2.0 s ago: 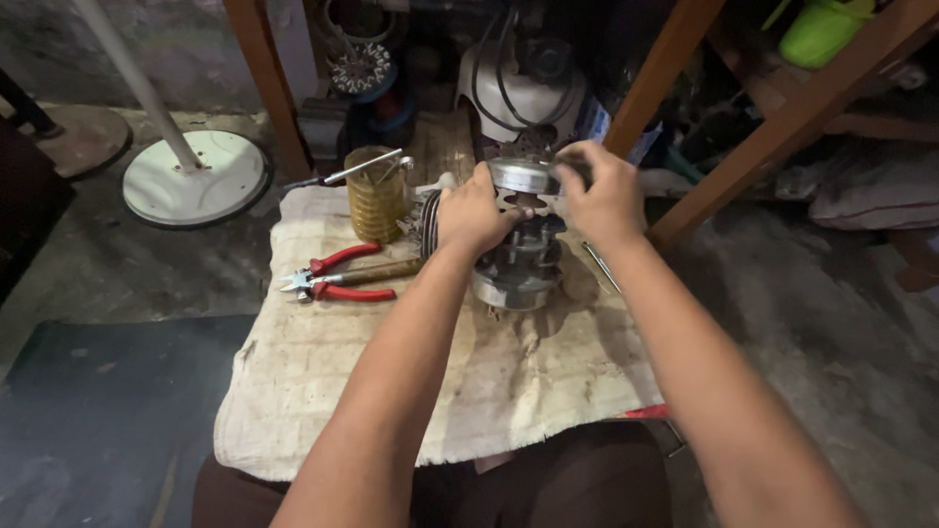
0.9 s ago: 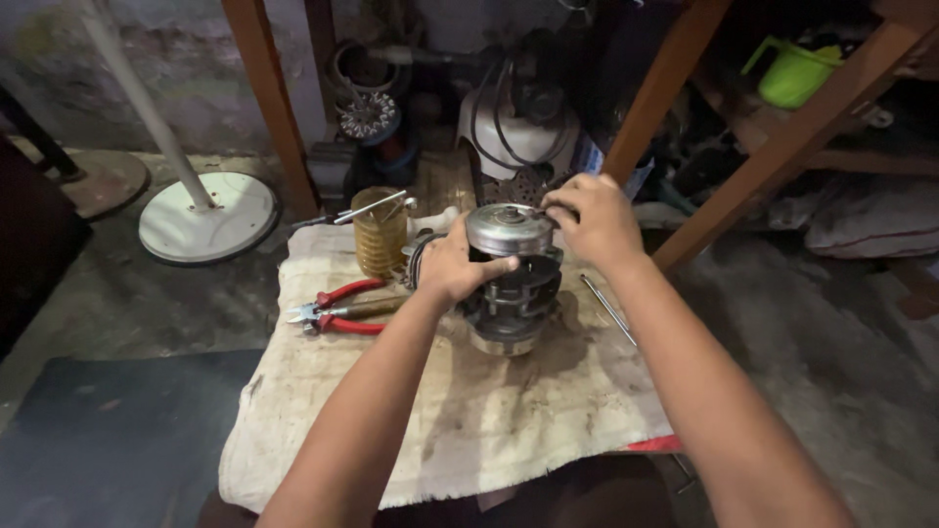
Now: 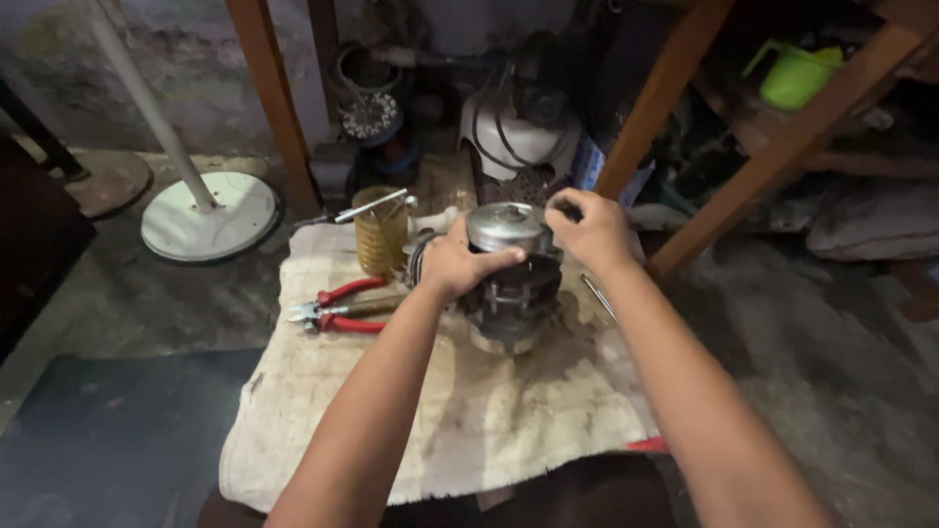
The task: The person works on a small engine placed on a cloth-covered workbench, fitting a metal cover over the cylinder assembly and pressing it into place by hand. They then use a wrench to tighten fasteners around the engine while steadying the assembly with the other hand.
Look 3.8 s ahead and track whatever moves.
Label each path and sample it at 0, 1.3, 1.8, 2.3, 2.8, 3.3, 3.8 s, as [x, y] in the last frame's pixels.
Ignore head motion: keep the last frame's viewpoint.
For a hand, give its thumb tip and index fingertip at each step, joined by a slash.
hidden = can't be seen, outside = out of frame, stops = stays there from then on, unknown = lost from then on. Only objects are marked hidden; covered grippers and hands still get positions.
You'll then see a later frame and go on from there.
small engine with round metal cover: [509, 276] [503, 282] [485, 278] [494, 278] stops
small piece of sandpaper: [565, 211] [557, 265] [500, 250] [547, 234] [547, 248] [551, 248] [557, 262]
left hand: [520, 258]/[476, 215] [512, 205]/[509, 210] [469, 205]/[471, 205] [506, 283]/[503, 204] [513, 276]/[506, 203] [543, 258]/[480, 206] [532, 260]/[491, 211]
right hand: [538, 210]/[539, 203] [546, 251]/[553, 251] [486, 244]/[489, 238] [542, 230]/[540, 218] [538, 250]/[543, 239] [533, 245]/[546, 238] [548, 253]/[552, 251]

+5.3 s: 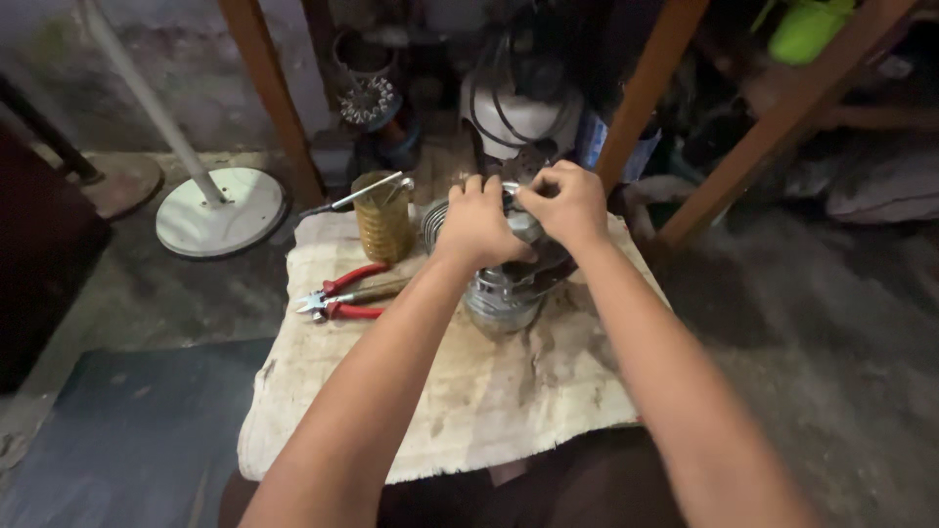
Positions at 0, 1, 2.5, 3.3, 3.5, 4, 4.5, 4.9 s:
right hand: [517, 195]/[530, 192] [520, 210]/[536, 210] [521, 196]/[543, 191] [508, 187]/[535, 202] [518, 206]/[534, 221] [511, 189]/[527, 207] [518, 199]/[542, 215] [530, 211]/[541, 220]

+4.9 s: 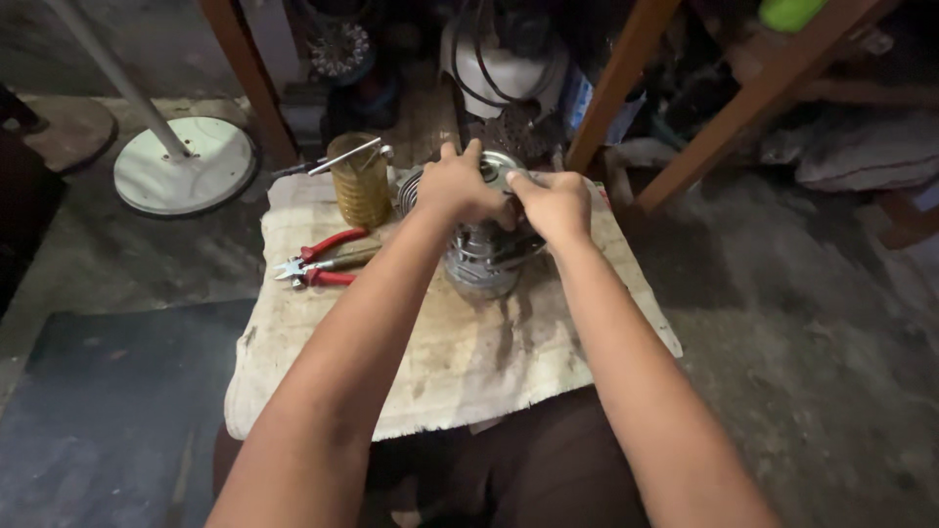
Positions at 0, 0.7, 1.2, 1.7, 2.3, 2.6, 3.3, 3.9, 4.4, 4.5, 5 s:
left hand: [509, 226]/[469, 138] [501, 224]/[479, 140] [503, 221]/[474, 135] [499, 221]/[473, 135] [504, 220]/[476, 135] [511, 215]/[477, 139] [511, 218]/[477, 135] [514, 219]/[476, 137] [520, 213]/[470, 140] [523, 212]/[464, 140] [507, 201]/[473, 137]
right hand: [512, 175]/[522, 183] [536, 222]/[540, 204] [518, 249]/[529, 208] [537, 260]/[537, 232] [543, 282]/[538, 231] [541, 263]/[534, 213] [536, 278]/[540, 244] [532, 249]/[529, 204] [526, 254]/[532, 225] [530, 260]/[527, 230] [530, 230]/[534, 193]

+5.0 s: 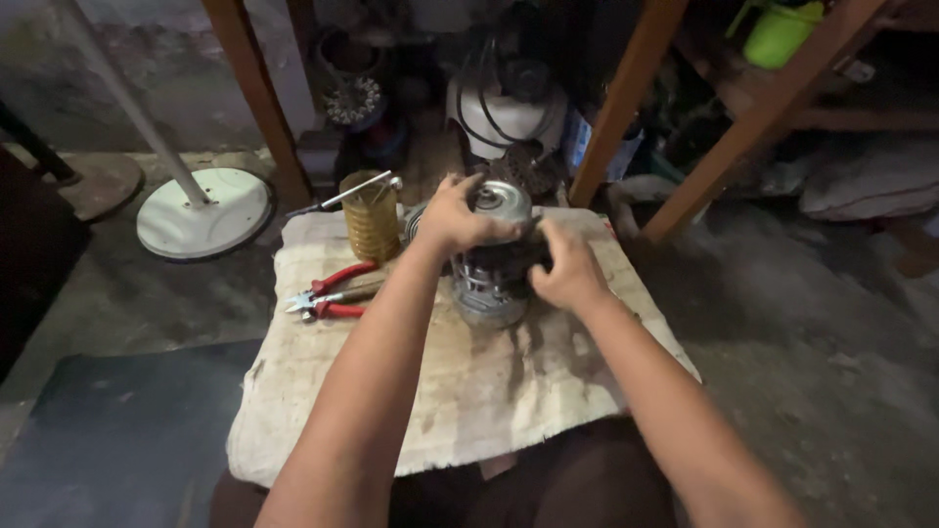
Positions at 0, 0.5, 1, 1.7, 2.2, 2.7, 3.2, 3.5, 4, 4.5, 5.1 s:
small piece of sandpaper: [538, 251] [548, 254] [538, 250] [541, 252] [544, 255] [542, 256] [544, 252] [554, 243] [551, 241] [531, 282] [541, 253]
left hand: [513, 234]/[478, 176] [521, 236]/[477, 173] [517, 233]/[471, 173] [518, 234]/[465, 177] [519, 236]/[462, 166] [518, 238]/[461, 173] [516, 236]/[464, 174] [521, 235]/[469, 175] stops
right hand: [537, 264]/[540, 227] [551, 258]/[542, 243] [526, 244]/[533, 236] [529, 253]/[540, 247] [529, 251]/[541, 249] [530, 253]/[541, 251] [526, 253]/[546, 249] [540, 245]/[554, 239] [530, 246]/[544, 241] [516, 281]/[526, 270] [533, 244]/[541, 237]

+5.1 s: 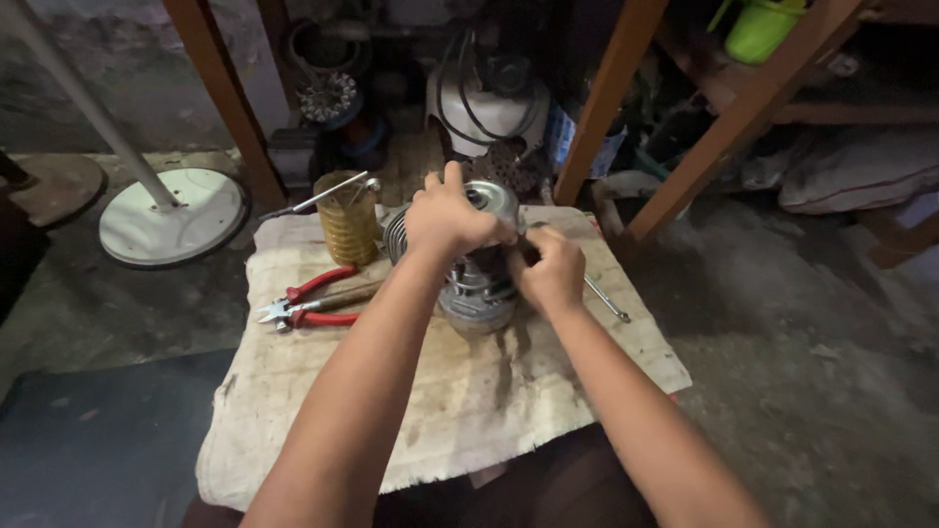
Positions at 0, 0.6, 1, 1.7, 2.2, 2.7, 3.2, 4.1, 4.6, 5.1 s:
small piece of sandpaper: [527, 252] [531, 259] [511, 262] [533, 239] [533, 252] [531, 256] [528, 267] [535, 241] [534, 248] [521, 274]
right hand: [518, 243]/[526, 236] [513, 262]/[530, 259] [495, 272]/[509, 266] [519, 245]/[530, 230] [516, 255]/[533, 250] [517, 262]/[532, 256] [511, 264]/[530, 258] [533, 245]/[534, 234] [530, 251]/[528, 242] [512, 268]/[520, 262]

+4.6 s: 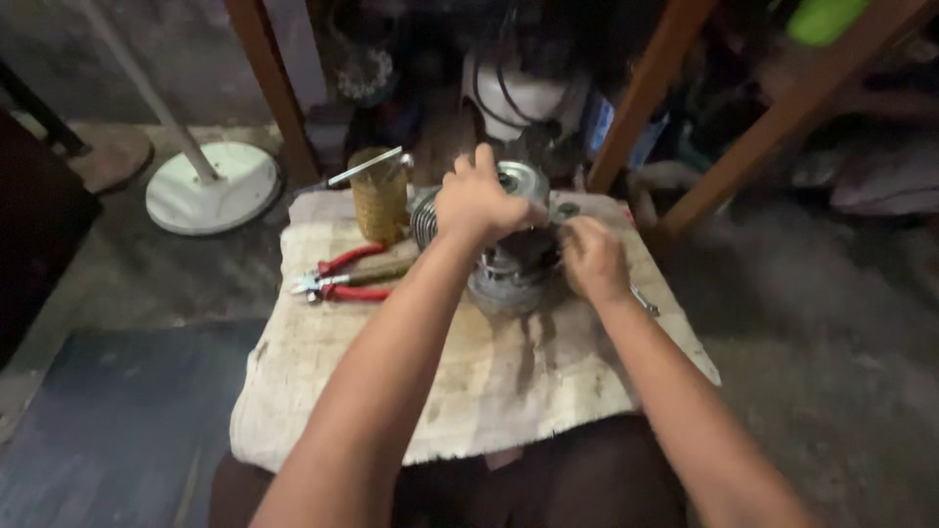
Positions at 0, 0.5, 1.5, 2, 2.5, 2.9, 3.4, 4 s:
small piece of sandpaper: [563, 236] [548, 262] [588, 177] [548, 211] [522, 197] [572, 204] [546, 230] [516, 238]
left hand: [540, 215]/[485, 159] [539, 224]/[486, 166] [525, 231]/[472, 165] [510, 240]/[468, 186] [508, 231]/[470, 188] [520, 250]/[480, 190] [499, 252]/[479, 190] [496, 237]/[480, 203]
right hand: [559, 239]/[558, 230] [540, 255]/[548, 250] [602, 161]/[585, 165] [528, 187]/[530, 183] [508, 237]/[500, 228] [579, 206]/[576, 204] [555, 228]/[555, 224] [517, 233]/[517, 234]

